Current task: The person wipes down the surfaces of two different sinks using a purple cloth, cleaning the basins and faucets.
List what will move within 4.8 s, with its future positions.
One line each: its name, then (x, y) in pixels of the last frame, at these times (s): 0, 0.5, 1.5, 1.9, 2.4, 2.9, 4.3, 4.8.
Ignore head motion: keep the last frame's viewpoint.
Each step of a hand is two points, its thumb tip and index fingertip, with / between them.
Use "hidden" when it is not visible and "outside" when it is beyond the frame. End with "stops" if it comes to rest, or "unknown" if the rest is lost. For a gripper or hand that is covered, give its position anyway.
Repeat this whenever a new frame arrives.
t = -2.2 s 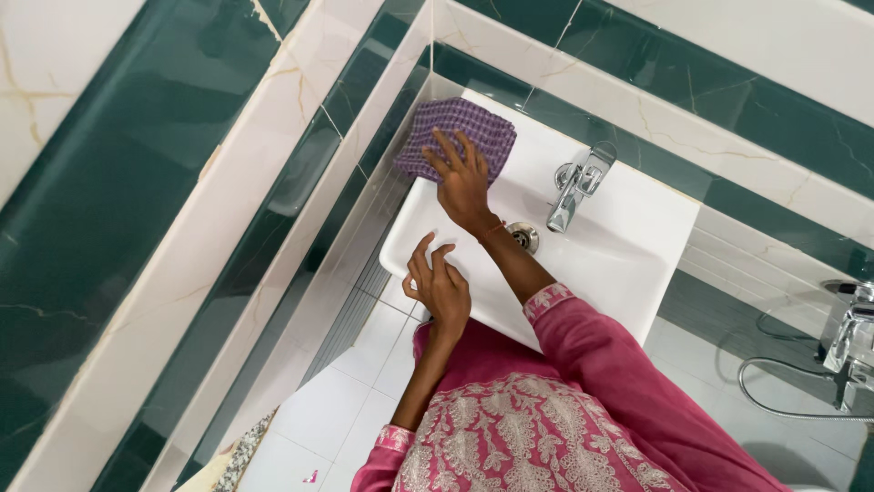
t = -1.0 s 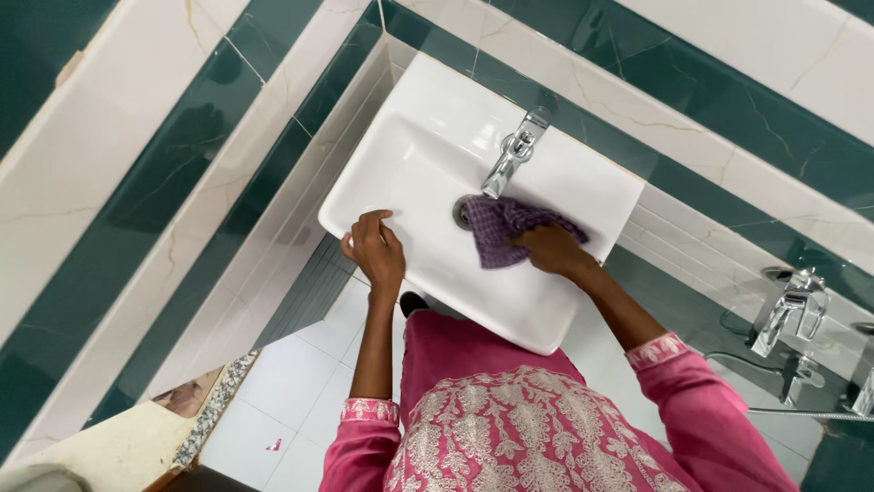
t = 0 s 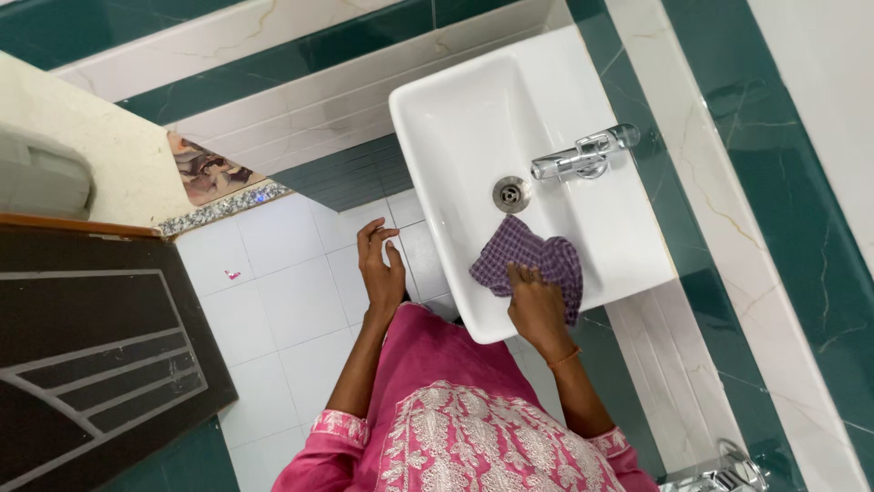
purple checkered cloth: (530, 267) (353, 277) (122, 285) outside outside outside outside outside
left hand: (388, 245)/(396, 233) (300, 252)/(333, 237) (87, 300)/(121, 286) outside outside outside outside outside
right hand: (522, 299)/(514, 263) (357, 288)/(346, 270) (115, 255)/(118, 262) outside outside outside outside outside

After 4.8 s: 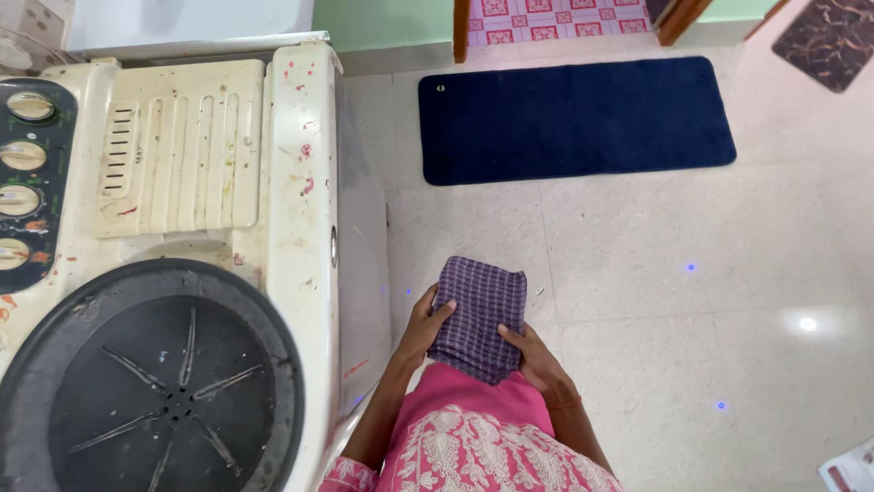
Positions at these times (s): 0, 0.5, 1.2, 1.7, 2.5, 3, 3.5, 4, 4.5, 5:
purple checkered cloth: (478, 317) (509, 151) outside outside outside outside outside (267, 19) (171, 37) (242, 22)
left hand: (454, 300)/(452, 281) (485, 152)/(474, 145) outside outside outside outside outside outside/(258, 1) (273, 1)/(265, 5) outside
right hand: (501, 326)/(493, 317) (536, 138)/(523, 147) outside outside outside/(268, 11) outside outside (296, 5)/(277, 19) (197, 42)/(158, 29) (283, 15)/(244, 22)

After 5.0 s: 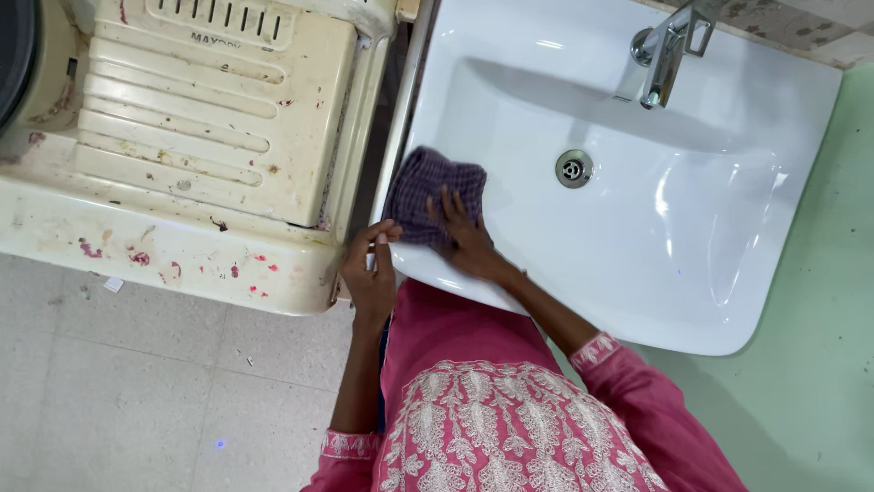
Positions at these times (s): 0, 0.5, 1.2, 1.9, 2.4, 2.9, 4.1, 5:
purple checkered cloth: (434, 197) (416, 122) (631, 156) (648, 182) (473, 210) (712, 278) (592, 22) (511, 108)
left hand: (382, 234)/(390, 223) (347, 236)/(354, 221) (452, 202)/(463, 193) (453, 205)/(460, 196) (415, 232)/(422, 222) (457, 209)/(464, 204) (423, 205)/(428, 198) (428, 208)/(434, 202)
right hand: (433, 250)/(428, 200) (407, 167)/(414, 118) (615, 177)/(630, 146) (606, 202)/(632, 177) (474, 248)/(468, 218) (672, 303)/(700, 278) (558, 53)/(591, 1) (498, 147)/(494, 103)

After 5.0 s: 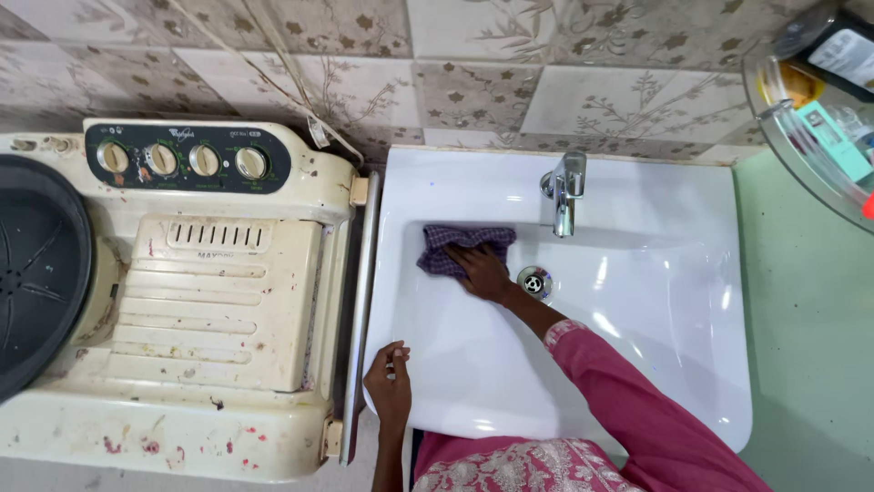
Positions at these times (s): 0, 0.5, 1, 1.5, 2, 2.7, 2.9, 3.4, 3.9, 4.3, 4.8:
purple checkered cloth: (463, 249) (653, 290) (717, 217) (620, 198) (602, 197) (596, 222) (677, 202) (552, 230) (503, 186) (478, 208) (507, 260)
left hand: (396, 355)/(401, 347) (399, 355)/(404, 347) (418, 340)/(422, 331) (458, 296)/(464, 291) (433, 311)/(438, 305) (440, 314)/(446, 308) (431, 313)/(438, 305) (428, 311)/(435, 304) (404, 313)/(411, 305) (411, 323)/(417, 315) (414, 341)/(420, 333)
right hand: (459, 281)/(448, 248) (677, 286)/(661, 286) (681, 218)/(712, 193) (587, 224)/(589, 191) (555, 212)/(575, 187) (571, 252)/(575, 219) (667, 240)/(673, 205) (518, 260)/(539, 225) (471, 199)/(497, 162) (464, 242)/(452, 205) (509, 278)/(493, 256)

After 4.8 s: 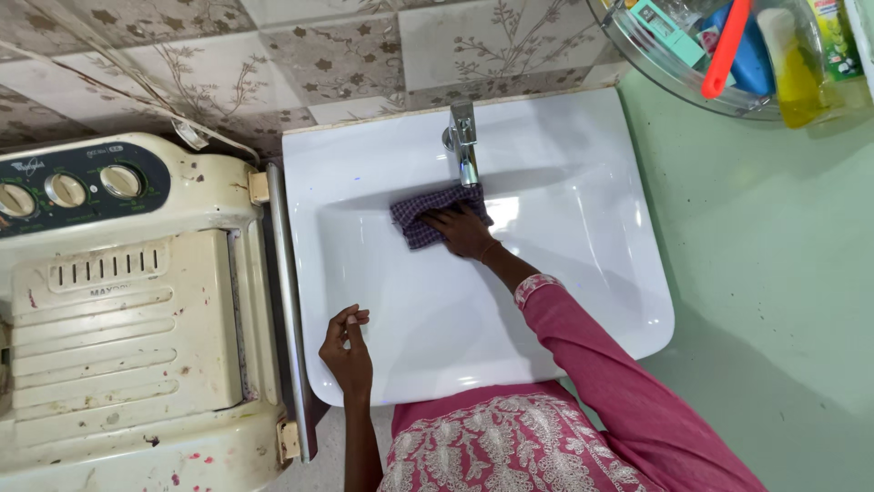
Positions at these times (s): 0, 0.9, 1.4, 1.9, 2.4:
purple checkered cloth: (438, 215) (469, 301) (430, 295) (392, 348) (371, 422)
left hand: (353, 315)/(359, 305) (395, 332)/(397, 320) (352, 353)/(347, 336) (358, 371)/(379, 336) outside/(324, 439)
right hand: (445, 232)/(424, 214) (454, 324)/(459, 319) (440, 301)/(430, 291) (431, 399)/(408, 373) (407, 347)/(389, 357)

